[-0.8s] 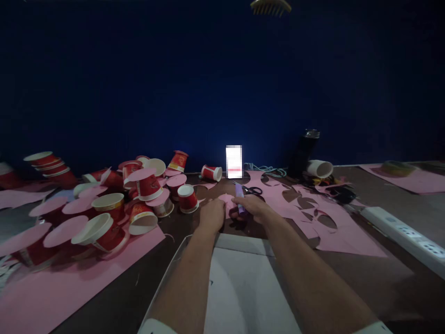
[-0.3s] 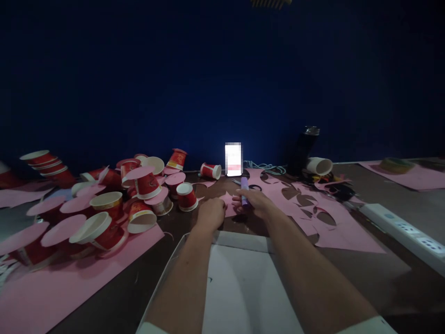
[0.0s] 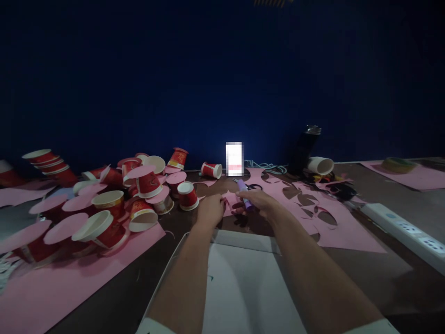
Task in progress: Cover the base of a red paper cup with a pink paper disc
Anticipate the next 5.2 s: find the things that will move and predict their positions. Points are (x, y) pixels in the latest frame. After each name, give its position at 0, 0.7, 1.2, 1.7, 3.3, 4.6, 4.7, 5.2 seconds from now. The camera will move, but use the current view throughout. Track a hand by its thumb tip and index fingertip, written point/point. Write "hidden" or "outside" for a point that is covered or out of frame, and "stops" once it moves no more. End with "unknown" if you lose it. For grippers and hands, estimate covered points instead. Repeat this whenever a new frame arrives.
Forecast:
purple glue stick: (243, 190) (244, 191) (245, 185) (244, 180) (239, 189) (257, 180) (258, 179) (248, 186)
purple glue stick cap: (248, 204) (247, 204) (239, 200) (231, 196) (228, 192) (233, 194) (221, 193) (214, 199)
left hand: (223, 200)/(222, 204) (220, 209)/(224, 212) (223, 200)/(226, 199) (239, 195)/(235, 189) (226, 197)/(227, 182) (237, 198)/(228, 201) (226, 196)/(218, 200) (217, 201)/(208, 198)
right hand: (233, 192)/(239, 197) (234, 191)/(238, 195) (241, 179)/(238, 184) (237, 181)/(234, 176) (233, 190)/(235, 186) unknown

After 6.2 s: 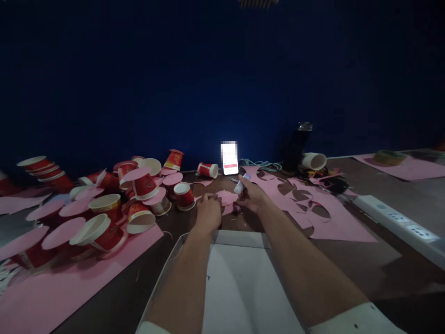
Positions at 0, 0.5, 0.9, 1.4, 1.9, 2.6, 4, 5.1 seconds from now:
purple glue stick: (242, 183) (239, 184) (239, 184) (234, 187) (238, 172) (222, 172) (248, 182) (229, 194)
left hand: (222, 207)/(223, 202) (223, 207)/(224, 206) (225, 210)/(226, 206) (224, 206)/(224, 197) (225, 202)/(227, 204) (225, 201)/(227, 205) (226, 204)/(227, 204) (221, 197)/(222, 200)
right hand: (237, 175)/(239, 186) (235, 177)/(237, 186) (235, 176)/(237, 185) (230, 178)/(232, 186) (229, 170)/(232, 175) (219, 177)/(224, 175) (242, 177)/(242, 186) (225, 199)/(227, 194)

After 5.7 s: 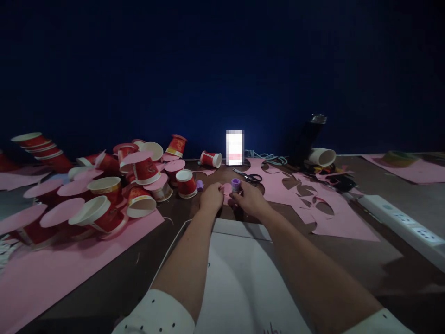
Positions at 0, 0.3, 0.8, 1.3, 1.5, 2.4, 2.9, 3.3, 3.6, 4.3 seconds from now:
purple glue stick: (236, 187) (243, 178) (229, 188) (242, 178) (236, 183) (257, 179) (250, 185) stops
pink paper disc: (227, 189) (227, 189) (224, 190) (226, 190) (226, 189) (223, 187) (232, 175) (237, 171) (234, 174) (236, 175)
left hand: (223, 188)/(224, 191) (222, 191)/(224, 190) (223, 188)/(224, 191) (221, 191)/(224, 191) (222, 189)/(224, 191) (220, 184)/(223, 182) (226, 181)/(231, 175) (216, 172)/(214, 170) (223, 175)/(222, 179) (230, 179)/(225, 180)
right hand: (233, 194)/(234, 190) (236, 181)/(239, 176) (231, 193)/(228, 188) (237, 181)/(239, 177) (232, 187)/(233, 180) (248, 175)/(250, 178) (241, 175)/(240, 181) (242, 178)/(246, 184) stops

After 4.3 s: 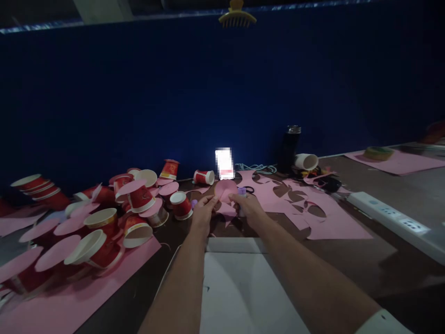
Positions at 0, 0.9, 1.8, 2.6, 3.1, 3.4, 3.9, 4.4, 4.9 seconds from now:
pink paper disc: (226, 191) (226, 191) (232, 190) (234, 193) (232, 193) (229, 192) (225, 191) (222, 196) (220, 199)
left hand: (220, 196)/(217, 197) (222, 198)/(218, 198) (229, 199)/(226, 199) (230, 200)/(228, 200) (230, 200)/(224, 196) (229, 199)/(226, 200) (212, 197)/(214, 192) unknown

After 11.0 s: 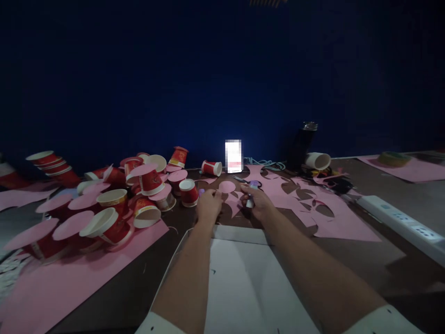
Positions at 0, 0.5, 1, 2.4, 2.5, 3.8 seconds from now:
purple glue stick: (252, 194) (252, 193) (252, 189) (253, 179) (252, 180) (247, 180)
red paper cup: (188, 192) (188, 191) (227, 186) (229, 192) stops
left hand: (220, 190)/(222, 194) (199, 186)/(176, 184) (234, 189)/(222, 176) (236, 197)/(228, 184) stops

